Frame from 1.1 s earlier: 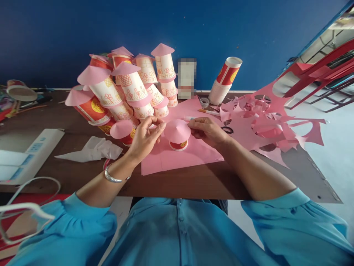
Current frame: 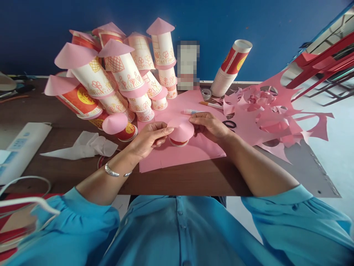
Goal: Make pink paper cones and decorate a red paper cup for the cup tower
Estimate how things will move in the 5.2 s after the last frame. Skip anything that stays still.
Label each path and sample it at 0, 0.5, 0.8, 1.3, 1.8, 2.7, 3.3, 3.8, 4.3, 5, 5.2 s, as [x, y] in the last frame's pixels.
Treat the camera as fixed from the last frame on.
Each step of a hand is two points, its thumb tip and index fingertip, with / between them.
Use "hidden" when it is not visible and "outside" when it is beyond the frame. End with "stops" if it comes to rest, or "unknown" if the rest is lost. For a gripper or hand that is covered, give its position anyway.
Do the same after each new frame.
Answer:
left hand: [174, 130]/[164, 134] [174, 130]/[164, 134] [174, 130]/[164, 134] [174, 130]/[164, 133] [174, 130]/[164, 133] [174, 129]/[163, 133] [176, 131]/[167, 133] [177, 132]/[163, 133] [171, 129]/[156, 126] [176, 134]/[177, 120] [177, 134]/[177, 120]
right hand: [189, 120]/[192, 125] [188, 125]/[192, 129] [187, 126]/[191, 129] [186, 125]/[191, 130] [186, 126]/[192, 130] [185, 126]/[191, 130] [186, 126]/[191, 129] [185, 125]/[191, 123] [170, 140]/[175, 111] [174, 136]/[177, 109] [175, 136]/[177, 108]

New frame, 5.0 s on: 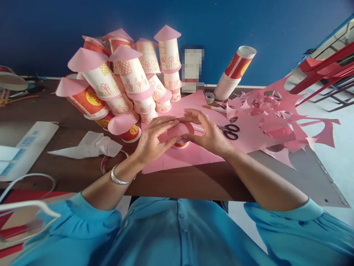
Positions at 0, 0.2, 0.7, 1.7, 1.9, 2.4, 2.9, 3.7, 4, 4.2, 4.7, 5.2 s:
left hand: [180, 136]/[181, 122] [180, 137]/[181, 123] [180, 137]/[180, 117] [177, 136]/[179, 120] [177, 136]/[179, 120] [186, 144]/[181, 107] [192, 143]/[191, 106] [191, 139]/[193, 114] [192, 138]/[193, 115] [191, 138]/[194, 118] [192, 139]/[195, 115] [186, 138]/[189, 113]
right hand: [178, 139]/[181, 112] [179, 138]/[182, 110] [181, 133]/[182, 110] [179, 138]/[181, 114] [179, 137]/[180, 117] [201, 117]/[204, 101] [199, 118]/[201, 103] [186, 127]/[190, 109] [187, 123]/[190, 109] [190, 120]/[192, 107] [192, 118]/[194, 106] [193, 121]/[193, 111]

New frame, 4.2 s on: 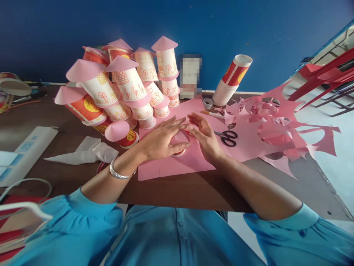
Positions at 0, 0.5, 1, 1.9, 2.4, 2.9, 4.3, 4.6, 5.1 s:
pink paper cone: [180, 138] [180, 138] [175, 138] [172, 139] [172, 138] [172, 139] [174, 143] stops
left hand: [187, 146]/[191, 125] [188, 147]/[192, 122] [183, 146]/[186, 121] [173, 148]/[173, 132] [170, 147]/[169, 131] [170, 147]/[172, 133] [168, 132]/[169, 127] [171, 145]/[172, 127] [173, 147]/[174, 128]
right hand: [186, 128]/[189, 114] [188, 126]/[191, 114] [190, 129]/[190, 119] [176, 147]/[172, 134] [175, 148]/[178, 119] [175, 147]/[179, 117] [180, 132]/[182, 115] [179, 141]/[182, 115] [178, 147]/[181, 115]

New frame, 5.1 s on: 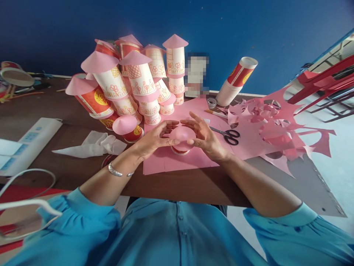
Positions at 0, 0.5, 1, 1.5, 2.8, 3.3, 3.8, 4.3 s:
left hand: [180, 142]/[180, 124] [182, 143]/[182, 124] [184, 145]/[181, 123] [183, 145]/[183, 125] [183, 146]/[184, 127] [181, 139]/[181, 123] [179, 140]/[183, 127] [179, 138]/[186, 132]
right hand: [186, 142]/[188, 111] [187, 139]/[185, 114] [188, 140]/[185, 115] [184, 145]/[184, 115] [186, 140]/[184, 117] [190, 132]/[187, 117] [188, 133]/[183, 129] [189, 135]/[182, 134]

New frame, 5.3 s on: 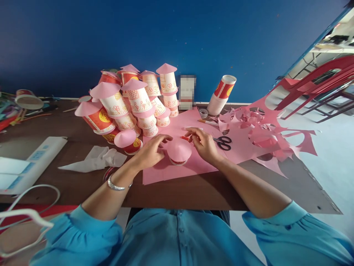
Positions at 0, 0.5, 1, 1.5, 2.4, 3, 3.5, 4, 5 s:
pink paper cone: [179, 149] [177, 145] [176, 135] [177, 133] [42, 31] [80, 50] [81, 46] stops
red paper cup: [178, 162] [178, 158] [173, 148] [177, 147] [72, 65] [94, 75] stops
white tape roll: [112, 175] [112, 175] [112, 175] [112, 175] [112, 175] [112, 175] [112, 175] [118, 185] [186, 144]
left hand: [165, 151]/[172, 140] [180, 160]/[175, 140] [179, 150]/[171, 136] [179, 152]/[174, 135] [87, 69]/[67, 55] [105, 81]/[96, 70] outside outside [99, 162]/[101, 145]
right hand: [193, 136]/[184, 131] [191, 139]/[183, 133] [180, 151]/[178, 134] [175, 154]/[179, 133] [180, 149]/[176, 137] [181, 149]/[175, 139] [181, 146]/[177, 139] [112, 205]/[113, 185] [193, 155]/[190, 159]

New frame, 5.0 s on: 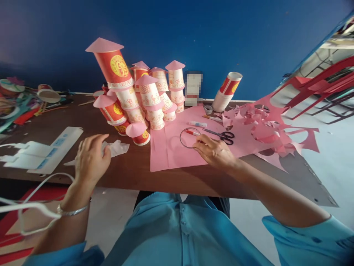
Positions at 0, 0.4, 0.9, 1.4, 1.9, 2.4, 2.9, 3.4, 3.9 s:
white tape roll: [190, 138] [209, 137] [258, 123] [266, 110] [312, 73] [221, 120] [245, 125] [242, 119] [226, 159]
pink paper sheet with cutouts: [246, 140] [246, 140] [247, 138] [249, 135] [257, 115] [210, 143] [219, 150] [217, 140] [198, 138]
left hand: [112, 149]/[114, 133] [165, 158]/[171, 153] [182, 161]/[186, 155] [182, 160]/[186, 154] [183, 155]/[185, 143] [202, 153]/[194, 156] [190, 148]/[185, 146] [203, 144]/[194, 146] [188, 141]/[179, 142]
right hand: [197, 146]/[194, 150] [210, 146]/[208, 148] [245, 128]/[244, 127] [257, 119]/[252, 116] [306, 91]/[296, 87] [220, 124]/[217, 123] [238, 126]/[234, 128] [240, 121]/[228, 114] [224, 163]/[218, 159]

